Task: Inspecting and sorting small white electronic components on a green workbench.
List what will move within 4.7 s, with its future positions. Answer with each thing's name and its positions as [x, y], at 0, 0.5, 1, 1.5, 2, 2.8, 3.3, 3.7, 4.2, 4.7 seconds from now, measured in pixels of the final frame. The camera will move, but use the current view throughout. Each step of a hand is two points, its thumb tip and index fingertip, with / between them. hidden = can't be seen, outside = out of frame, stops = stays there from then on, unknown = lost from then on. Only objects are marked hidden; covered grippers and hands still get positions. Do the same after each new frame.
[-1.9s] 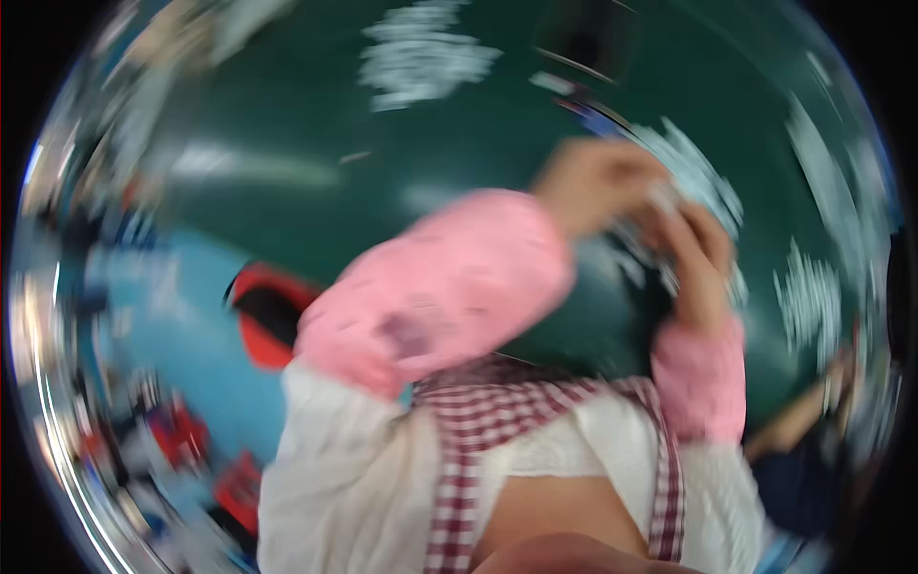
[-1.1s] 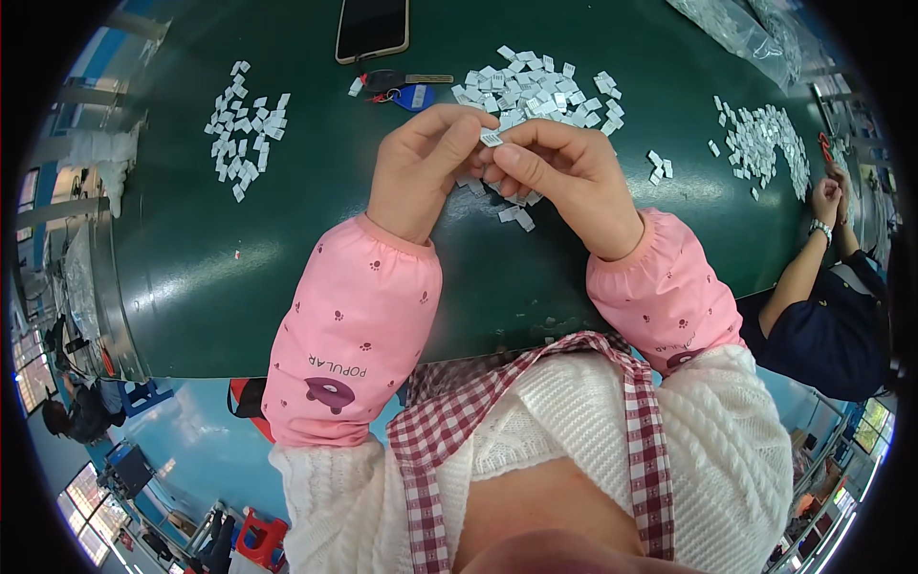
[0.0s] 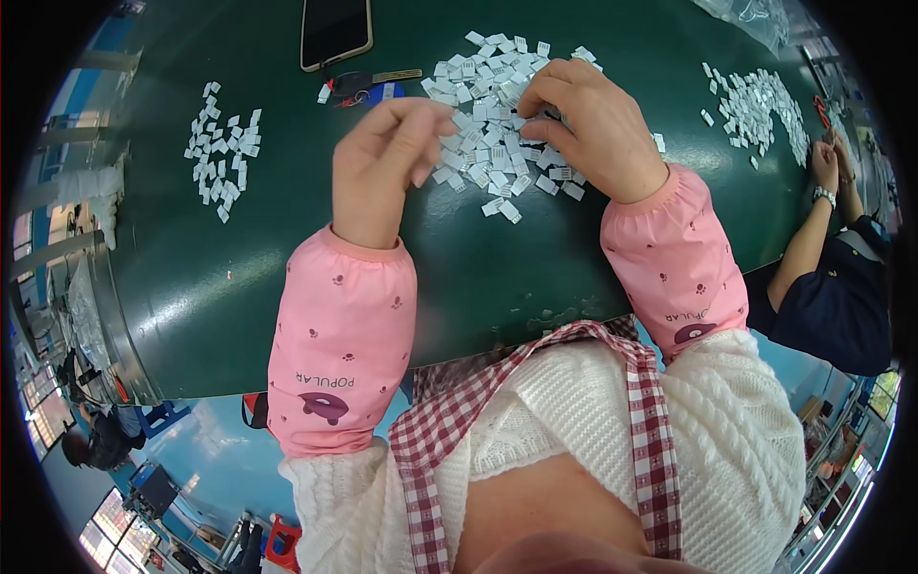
small white component: hidden [486, 133] [479, 133] [476, 134] [393, 142] hidden hidden hidden hidden hidden
small white component: hidden hidden hidden hidden hidden [537, 110] [486, 145] [479, 131] stops
left hand: [422, 118]/[444, 112] [472, 138]/[478, 123] [462, 131]/[478, 123] [462, 132]/[476, 121] [369, 108]/[399, 115] [429, 117]/[452, 124] [473, 147]/[477, 134] [462, 140]/[459, 121] [458, 134]/[452, 109] [456, 133]/[452, 109]
right hand: [539, 122]/[529, 109] [505, 142]/[500, 125] [496, 145]/[496, 131] [494, 146]/[494, 131] [550, 100]/[548, 86] [556, 110]/[547, 101] [507, 140]/[488, 129] [494, 152]/[476, 125] [490, 149]/[471, 120] unknown

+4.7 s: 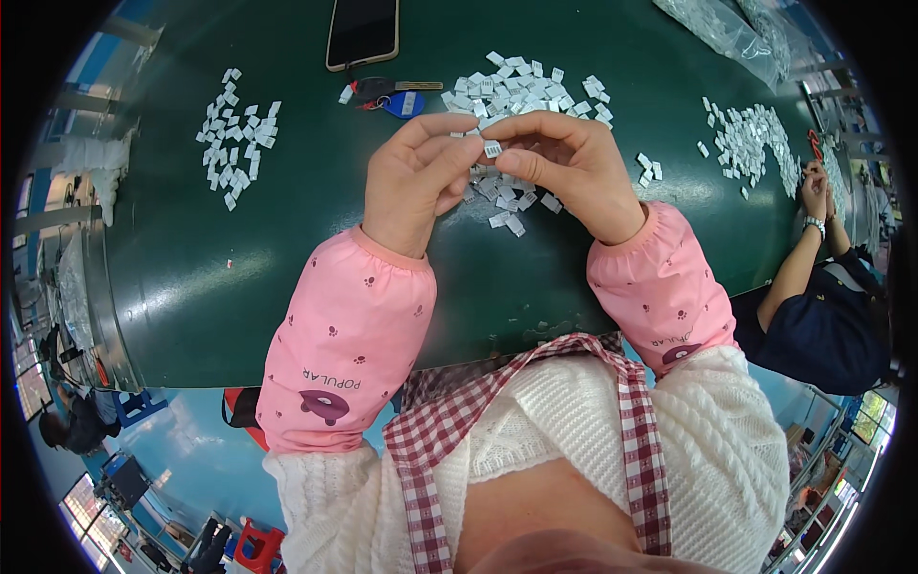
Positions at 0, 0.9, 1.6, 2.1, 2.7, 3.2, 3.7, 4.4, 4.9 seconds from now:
small white component: hidden [595, 87] [585, 85] [520, 141] [497, 153] [494, 146] [465, 171] hidden hidden
left hand: [472, 145]/[469, 121] [439, 129]/[464, 134] [442, 130]/[468, 135] [484, 142]/[493, 155] [481, 147]/[495, 164] [473, 142]/[489, 160] [459, 134]/[486, 154] [452, 135]/[481, 151] [461, 135]/[487, 148]

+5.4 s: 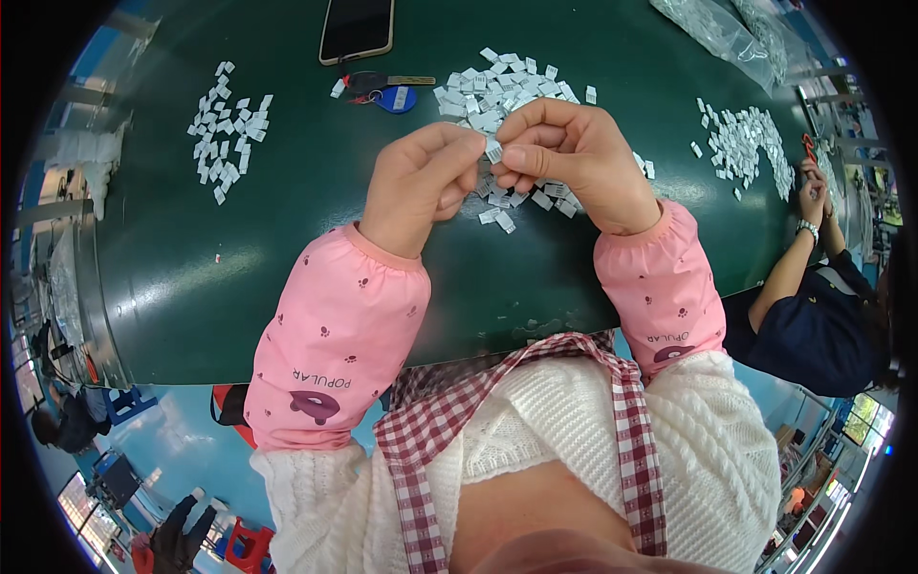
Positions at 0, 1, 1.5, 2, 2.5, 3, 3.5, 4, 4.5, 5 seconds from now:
small white component: [493, 151] [491, 159] [487, 152] [483, 157] [477, 164] [479, 163] [483, 159] [484, 156] stops
left hand: [473, 146]/[481, 149] [474, 156]/[477, 164] [470, 149]/[475, 155] [470, 163]/[476, 159] [466, 176]/[473, 171] [467, 167]/[473, 169] [464, 157]/[470, 166] [467, 155]/[470, 164] [462, 151]/[466, 163] [460, 151]/[476, 167]
right hand: [509, 161]/[501, 144] [504, 164]/[493, 150] [505, 166]/[489, 146] [499, 183]/[479, 148] [495, 187]/[480, 157] [496, 184]/[477, 155] [498, 173]/[477, 151] [498, 168]/[476, 146] [499, 162]/[476, 142] [500, 156]/[478, 147]

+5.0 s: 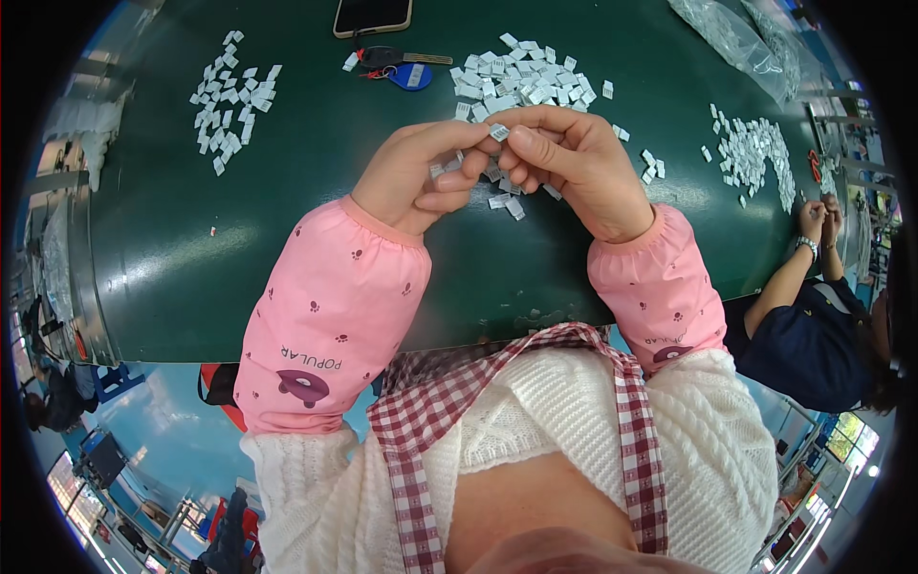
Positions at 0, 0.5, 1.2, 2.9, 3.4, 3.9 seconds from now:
right hand: [515, 138]/[491, 128] [513, 141]/[492, 128] [512, 149]/[498, 115] [515, 137]/[500, 120] [515, 138]/[499, 119] [517, 137]/[503, 113]

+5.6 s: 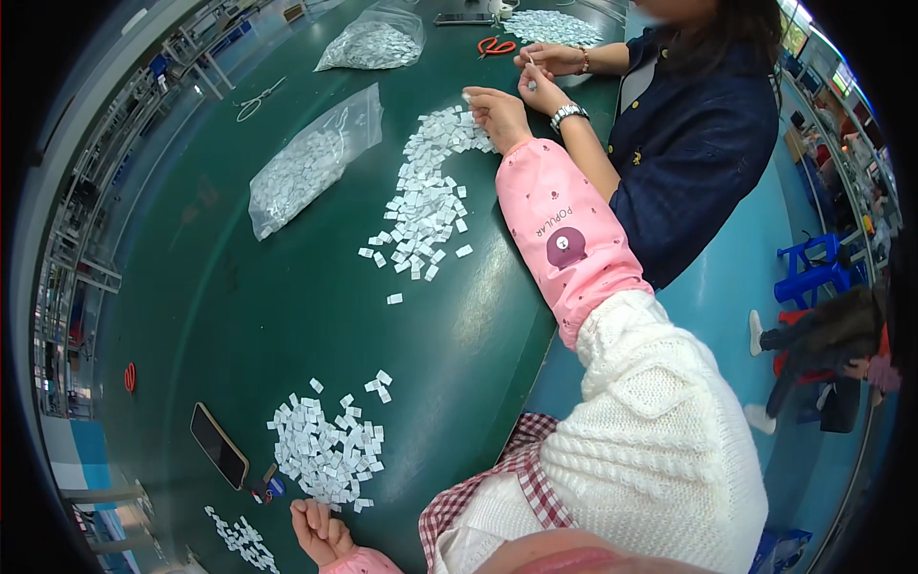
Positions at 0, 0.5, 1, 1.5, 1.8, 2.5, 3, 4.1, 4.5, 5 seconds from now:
right hand: [471, 101]/[465, 92] [473, 102]/[475, 91] [479, 97]/[486, 91] [473, 82]/[472, 79] [356, 280]/[346, 276] [327, 369]/[319, 366] [324, 437]/[318, 436] [330, 481]/[316, 473] stops

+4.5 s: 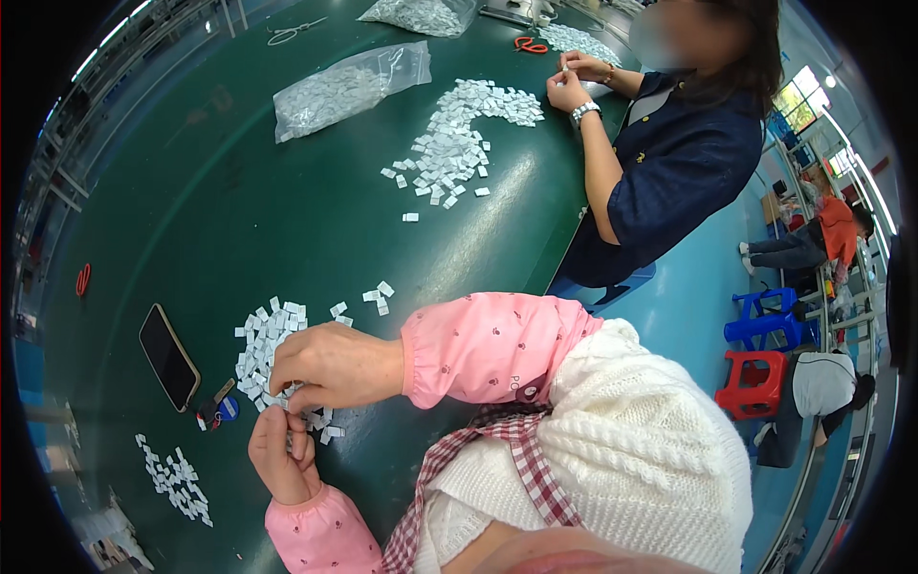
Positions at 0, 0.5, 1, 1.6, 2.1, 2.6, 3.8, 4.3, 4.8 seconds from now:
small white component: hidden hidden hidden hidden hidden [346, 284] [300, 382] [292, 392] [300, 390]
left hand: [270, 411]/[284, 413] [277, 406]/[300, 409] [280, 403]/[298, 400] [270, 409]/[293, 413] [266, 413]/[288, 423] [266, 410]/[288, 420] [292, 400]/[289, 382] [289, 407]/[280, 386] [303, 406]/[290, 398]
right hand: [300, 401]/[283, 391] [308, 404]/[288, 392] [306, 402]/[290, 389] [388, 280]/[366, 259] [376, 306]/[367, 298] [362, 286]/[350, 282] [311, 393]/[303, 391] [305, 390]/[293, 388] [299, 378]/[289, 387]

